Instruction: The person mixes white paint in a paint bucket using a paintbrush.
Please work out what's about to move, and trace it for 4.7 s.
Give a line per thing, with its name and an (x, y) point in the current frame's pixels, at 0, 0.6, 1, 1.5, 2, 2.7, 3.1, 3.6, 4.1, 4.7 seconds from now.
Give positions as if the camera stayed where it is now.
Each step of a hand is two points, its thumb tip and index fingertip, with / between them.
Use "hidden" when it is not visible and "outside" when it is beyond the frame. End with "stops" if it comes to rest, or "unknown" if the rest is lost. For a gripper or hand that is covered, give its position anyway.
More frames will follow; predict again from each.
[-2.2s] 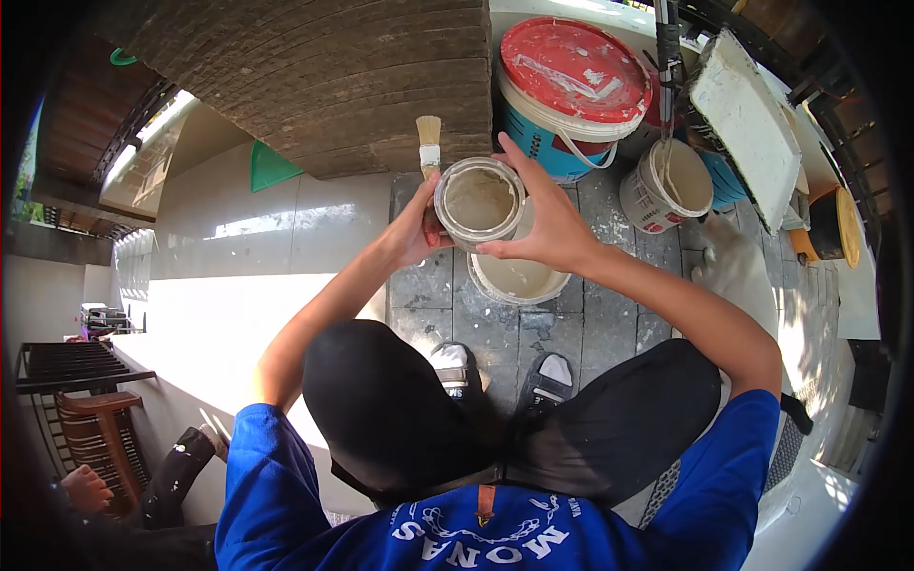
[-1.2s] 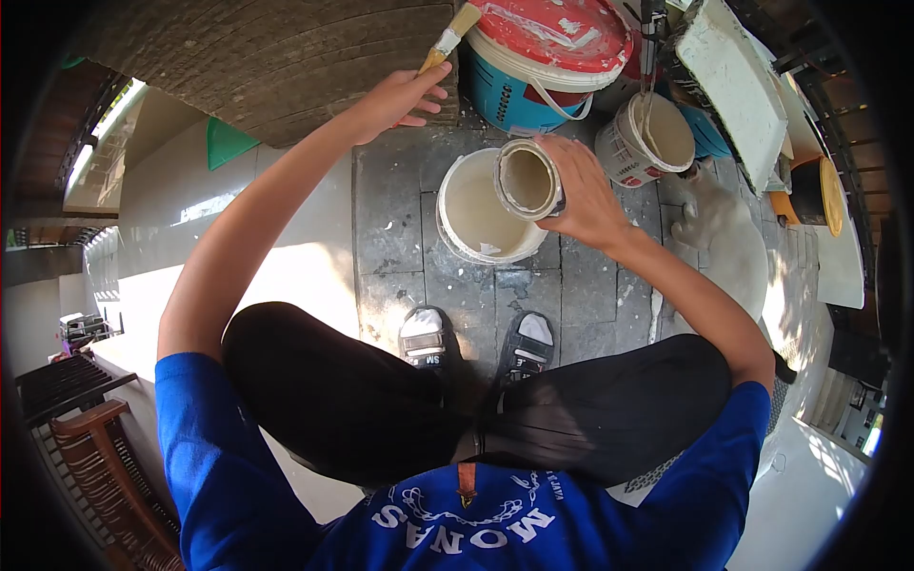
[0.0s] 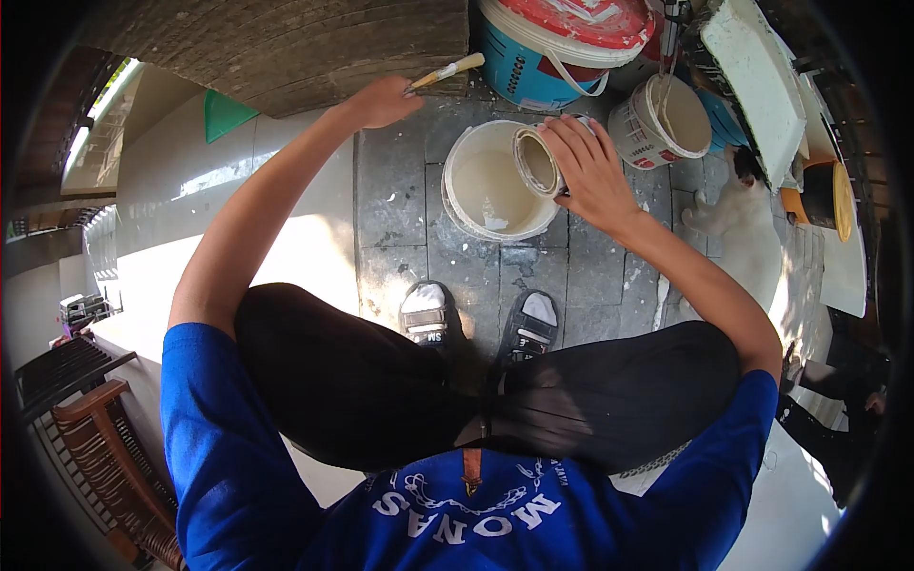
small metal paint can: (543, 160) (541, 162) (539, 162) (538, 159) (535, 152) (533, 145) (537, 143) (611, 141) (597, 135) (589, 119)
paintbrush with wooden handle: (436, 76) (427, 77) (426, 78) (423, 80) (424, 79) (425, 79) (425, 79) (418, 74) (409, 93) (429, 97)
left hand: (422, 101)/(403, 104) (411, 101)/(395, 101) (408, 102)/(392, 99) (405, 101)/(389, 100) (404, 101)/(389, 102) (405, 103)/(390, 101) (405, 103)/(390, 102) (405, 96)/(386, 99) (401, 110)/(381, 121) (433, 100)/(414, 124)
right hand: (561, 194)/(546, 130) (561, 198)/(539, 134) (558, 200)/(535, 135) (556, 195)/(534, 130) (554, 187)/(532, 121) (553, 174)/(527, 115) (555, 176)/(534, 113) (590, 160)/(634, 124) (579, 148)/(617, 130) (580, 154)/(571, 161)

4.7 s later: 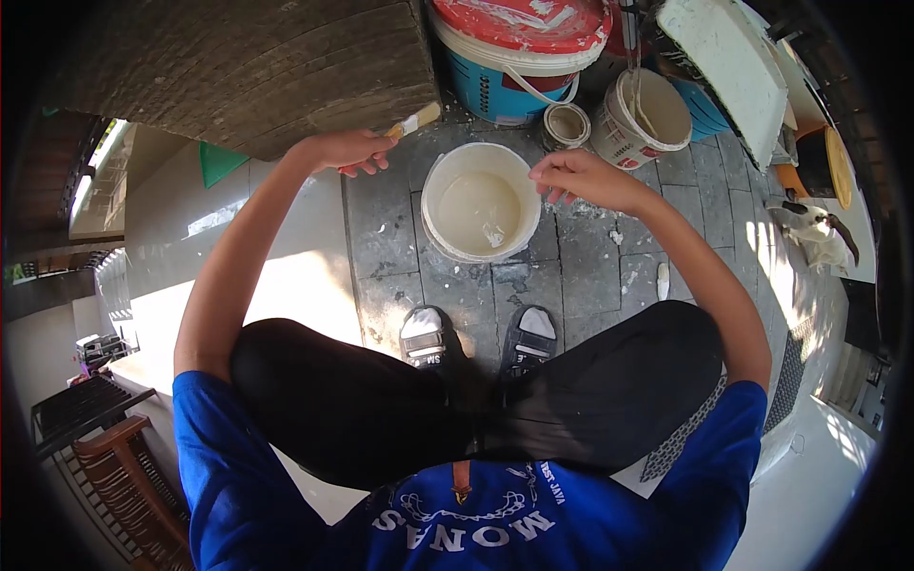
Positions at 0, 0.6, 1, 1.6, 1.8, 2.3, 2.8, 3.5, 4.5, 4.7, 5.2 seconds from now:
paintbrush with wooden handle: (394, 133) (476, 144) (485, 229) (488, 228) (479, 204) (488, 179) (471, 183) (457, 195) (472, 201) (488, 238) (502, 236)
white plastic bucket of white paint: (481, 203) (481, 203) (481, 203) (481, 203) (480, 202) (484, 202) (483, 202) (483, 202) (493, 213) stops
left hand: (397, 136)/(385, 160) (452, 212)/(417, 204) (435, 204)/(424, 182) (432, 199)/(424, 187) (436, 202)/(427, 186) (435, 197)/(424, 181) (437, 199)/(423, 177) (439, 198)/(424, 182) (443, 198)/(442, 179) stops
right hand: (540, 169)/(537, 177) (507, 155)/(521, 163) (503, 221)/(505, 219) (496, 222)/(497, 217) (495, 210)/(496, 205) (504, 192)/(504, 189) (485, 201)/(488, 197) (476, 207)/(468, 199) (491, 212)/(491, 208) (494, 230)/(497, 225) (513, 227)/(515, 224)

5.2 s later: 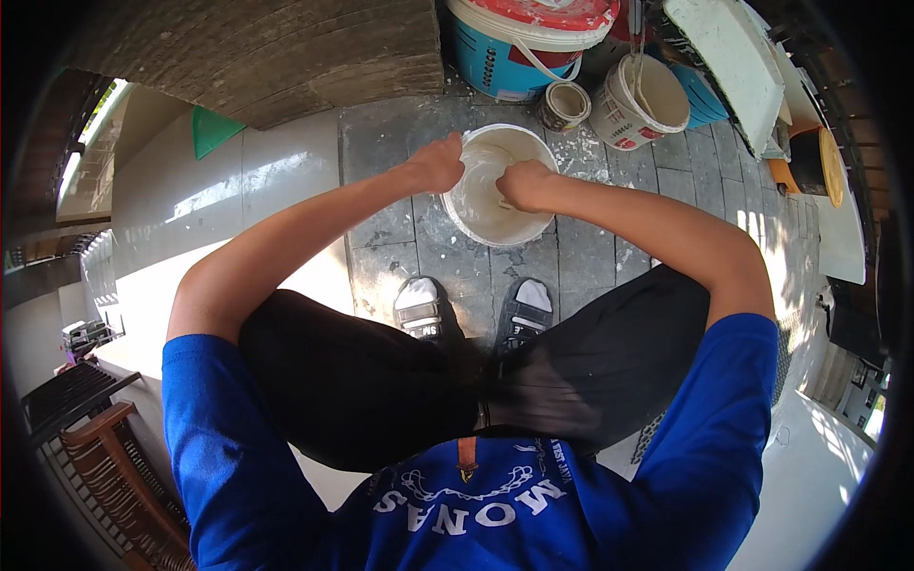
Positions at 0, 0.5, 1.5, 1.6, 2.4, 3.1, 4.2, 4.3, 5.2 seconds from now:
paintbrush with wooden handle: (504, 203) (488, 197) (491, 182) (496, 183) (486, 181) (496, 159) (484, 159) (490, 170) (515, 209)
left hand: (454, 164)/(451, 147) (453, 163)/(451, 146) (458, 161)/(456, 143) (457, 161)/(456, 143) (456, 159)/(455, 138) (463, 162)/(463, 143) (472, 167)/(472, 150) stops
right hand: (515, 195)/(517, 192) (501, 192)/(502, 188) (506, 186)/(506, 181) (508, 190)/(509, 186) (507, 189)/(507, 188) (505, 179)/(511, 175) (499, 179)/(498, 177) (509, 195)/(508, 190) (521, 201)/(521, 192)

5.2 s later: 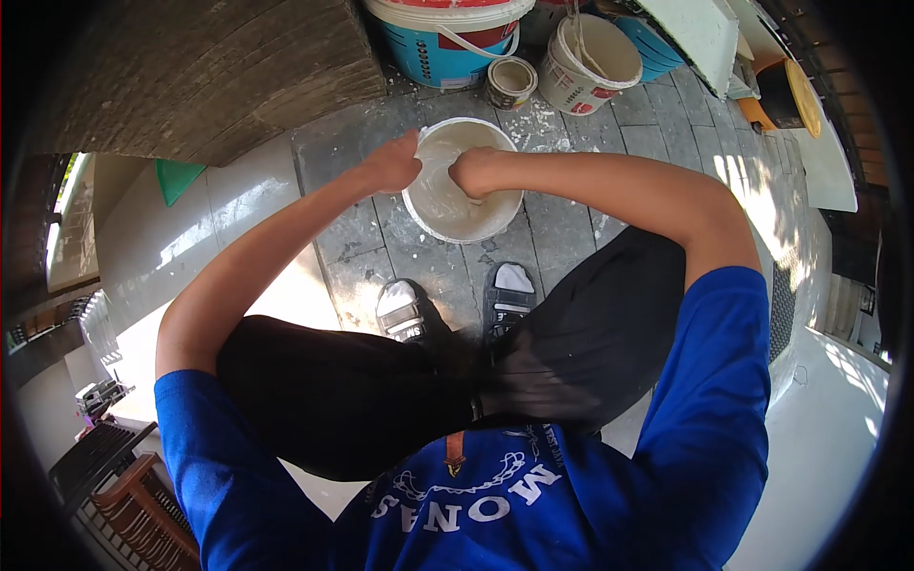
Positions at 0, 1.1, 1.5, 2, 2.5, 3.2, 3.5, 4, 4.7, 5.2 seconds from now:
paintbrush with wooden handle: (471, 197) (454, 200) (445, 184) (441, 168) (451, 192) (430, 170) (441, 150) (443, 179) (435, 165) (444, 201)
white plastic bucket of white paint: (461, 181) (460, 183) (460, 183) (467, 187) (465, 187) (462, 186) (464, 188) (466, 189) (471, 191) (474, 211)
left hand: (416, 163)/(415, 143) (412, 163)/(409, 146) (412, 166)/(410, 148) (418, 166)/(416, 150) (417, 165)/(415, 147) (416, 166)/(414, 147) (416, 167)/(414, 147) (421, 168)/(418, 149) (425, 169)/(421, 150) (423, 191)/(424, 171)
right hand: (475, 188)/(474, 179) (466, 187)/(465, 187) (461, 183)/(461, 180) (457, 181)/(456, 176) (468, 190)/(463, 179) (458, 181)/(458, 176) (461, 170)/(461, 164) (454, 185)/(458, 181) (453, 179)/(453, 177) (463, 203)/(464, 200)

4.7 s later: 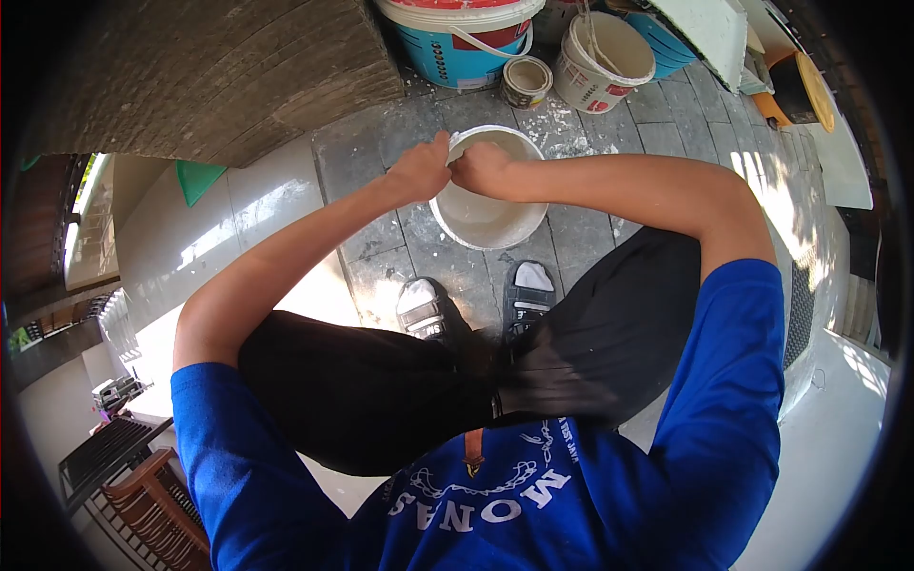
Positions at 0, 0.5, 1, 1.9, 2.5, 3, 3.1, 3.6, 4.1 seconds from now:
paintbrush with wooden handle: (453, 163) (463, 198) (463, 211) (451, 177) hidden hidden hidden hidden hidden
white plastic bucket of white paint: (488, 188) (493, 208) (476, 193) (461, 195) stops
left hand: (443, 167)/(439, 148) (441, 188)/(442, 169) (429, 166)/(432, 149) (422, 174)/(423, 142) (435, 180)/(428, 152) (435, 179)/(429, 152) (434, 178)/(428, 153) (431, 176)/(424, 153) (429, 175)/(420, 153)
right hand: (471, 177)/(471, 175) (482, 200)/(483, 198) (484, 209)/(484, 206) (480, 194)/(476, 192) (490, 202)/(484, 199) (485, 194)/(480, 186) (491, 200)/(490, 194) (479, 188)/(474, 180) (475, 190)/(478, 181)

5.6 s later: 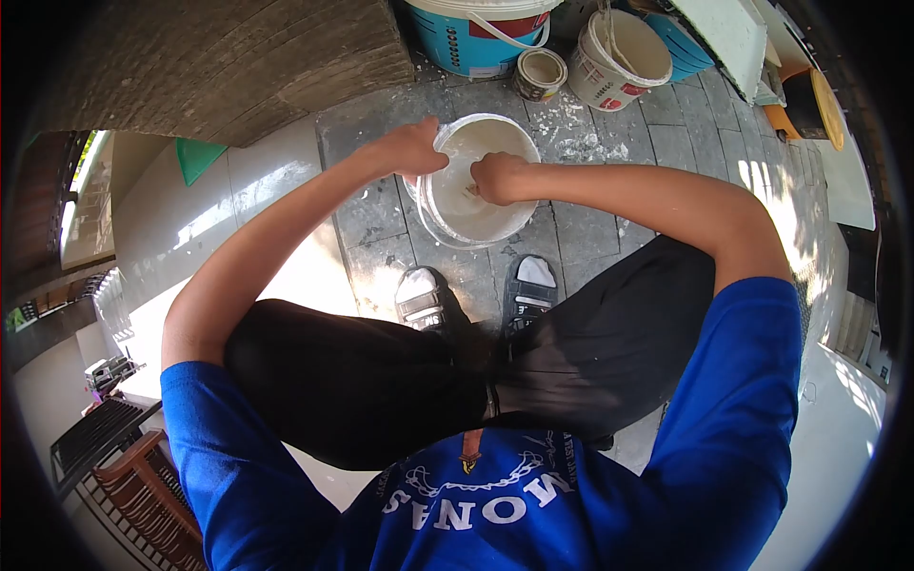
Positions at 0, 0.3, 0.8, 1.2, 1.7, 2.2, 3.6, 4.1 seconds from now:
paintbrush with wooden handle: (473, 191) (462, 163) (474, 158) (459, 164) (473, 185) hidden (471, 194) (457, 142)
right hand: (492, 184)/(489, 175) (491, 174)/(487, 165) (503, 183)/(496, 175) (486, 170)/(485, 161) (497, 188)/(491, 183) (498, 185)/(491, 175) (499, 200)/(490, 191) (486, 162)/(477, 158)

